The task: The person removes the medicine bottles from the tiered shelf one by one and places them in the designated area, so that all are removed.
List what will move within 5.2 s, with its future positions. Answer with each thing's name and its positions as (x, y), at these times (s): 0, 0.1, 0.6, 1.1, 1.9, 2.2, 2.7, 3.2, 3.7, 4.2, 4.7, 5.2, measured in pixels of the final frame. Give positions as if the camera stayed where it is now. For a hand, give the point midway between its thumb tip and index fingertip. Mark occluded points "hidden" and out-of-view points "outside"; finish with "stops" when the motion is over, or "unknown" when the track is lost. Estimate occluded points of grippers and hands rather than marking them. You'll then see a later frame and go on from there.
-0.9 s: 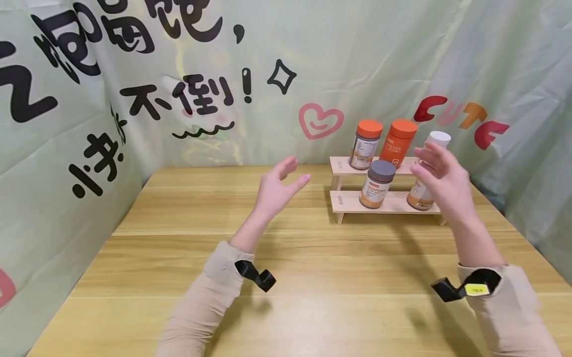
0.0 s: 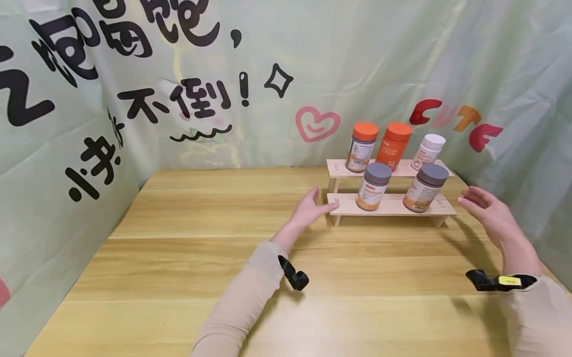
two-tier wooden shelf: (393, 198) (393, 198) (393, 198) (394, 197) (381, 201) (374, 201) (356, 203) (334, 205) (313, 208) (294, 210) (285, 209) (283, 208)
small white bottle: (428, 152) (428, 152) (428, 152) (428, 152) (416, 154) (407, 156) (390, 157) (368, 158) (348, 161) (330, 163) (320, 162) (317, 161)
solid orange bottle: (393, 146) (393, 146) (393, 146) (393, 146) (381, 149) (373, 150) (354, 152) (332, 154) (310, 157) (292, 158) (282, 157) (280, 156)
orange-capped bottle with white label: (361, 148) (361, 148) (361, 148) (361, 148) (348, 150) (340, 151) (322, 153) (299, 154) (278, 157) (260, 159) (250, 158) (248, 156)
gray-capped bottle: (425, 188) (425, 188) (425, 188) (425, 188) (412, 192) (404, 193) (386, 194) (364, 196) (342, 200) (323, 202) (312, 200) (310, 199)
gray-capped bottle with red logo: (374, 186) (374, 186) (374, 186) (374, 186) (360, 190) (351, 191) (333, 194) (311, 196) (288, 199) (270, 201) (260, 200) (258, 199)
left hand: (333, 194) (335, 198) (343, 204) (339, 202) (326, 205) (318, 207) unknown
right hand: (472, 193) (466, 196) (451, 203) (449, 204) (437, 209) (430, 211) (414, 212) (394, 213) (376, 216) (359, 218) (350, 217) (347, 216)

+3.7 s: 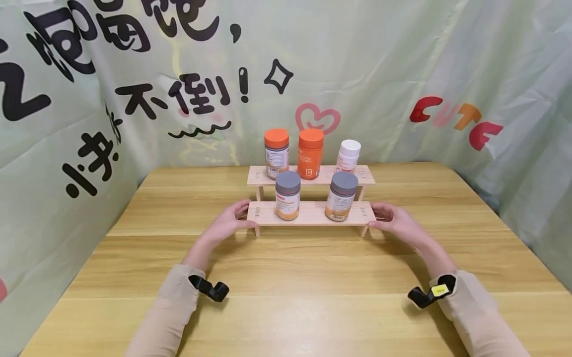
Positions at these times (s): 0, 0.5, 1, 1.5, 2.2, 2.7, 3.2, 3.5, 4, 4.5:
two-tier wooden shelf: (312, 205) (293, 207) (284, 207) stops
small white bottle: (348, 159) (330, 161) (320, 160) (317, 158) (317, 158) (317, 158) (317, 158) (317, 158) (318, 157) (332, 151)
solid orange bottle: (310, 154) (292, 155) (282, 154) stops
orange-capped bottle with white label: (277, 154) (259, 155) (249, 155) stops
gray-capped bottle: (341, 197) (323, 199) (312, 197) stops
gray-capped bottle with red logo: (288, 196) (269, 198) (259, 197) stops
left hand: (258, 212) (239, 213) (231, 212) stops
right hand: (375, 214) (358, 216) (349, 214) (346, 213) (372, 172) (350, 129) (311, 124) (312, 134) (319, 138) (337, 132)

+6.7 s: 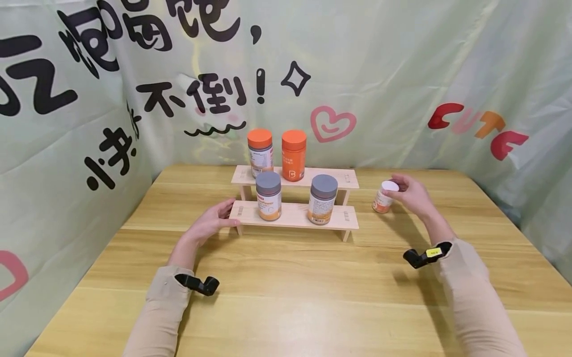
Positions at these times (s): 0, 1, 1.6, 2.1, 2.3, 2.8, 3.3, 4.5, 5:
solid orange bottle: (293, 156) (293, 156) (293, 156) (293, 156) (293, 156) (293, 156) (295, 157) (368, 146) (416, 158)
right hand: (393, 183) (386, 141) (330, 133) (308, 135) (304, 137) (297, 143) (300, 143) (375, 132) (427, 143)

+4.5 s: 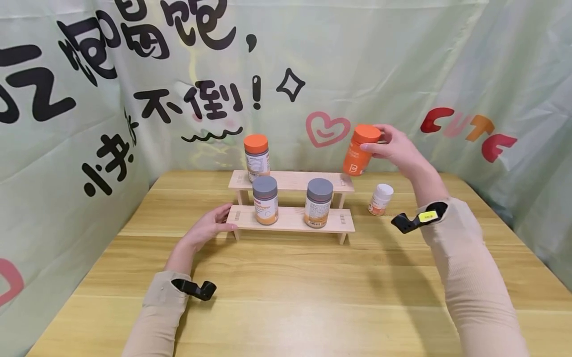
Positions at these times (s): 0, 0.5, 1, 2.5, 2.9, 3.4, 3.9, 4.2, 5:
solid orange bottle: (361, 150) (408, 161) (418, 182) (405, 197) stops
right hand: (369, 136) (419, 147) (431, 168) (420, 185) (424, 173) (401, 149) (348, 133) (320, 131) (270, 137)

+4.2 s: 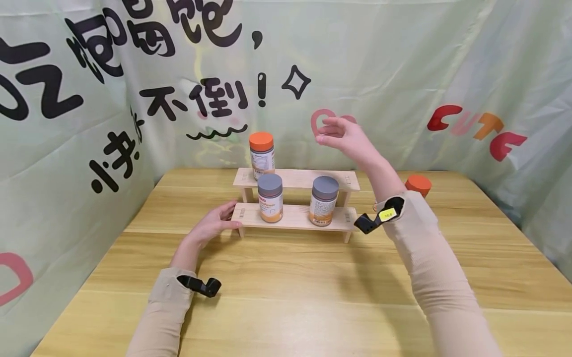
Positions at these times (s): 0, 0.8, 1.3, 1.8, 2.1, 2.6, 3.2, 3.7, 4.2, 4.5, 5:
orange-capped bottle with white label: (262, 157) (262, 157) (262, 157) (267, 156) (275, 152) (298, 146) (341, 144) (395, 146) (444, 153) (462, 163) (453, 187)
right hand: (326, 129) (276, 134) (263, 144) (268, 143) (276, 138) (301, 132) (348, 130) (402, 130) (453, 136) (469, 148) (462, 176)

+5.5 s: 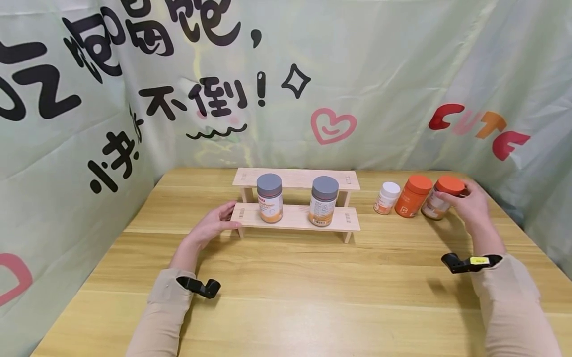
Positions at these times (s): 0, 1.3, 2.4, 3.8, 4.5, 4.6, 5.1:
gray-capped bottle: (324, 201) (324, 201) (324, 201) (323, 201) (344, 196) (350, 195) (385, 194)
right hand: (450, 187) (473, 172) (396, 167) (329, 188) (352, 182) (358, 181) (396, 180)

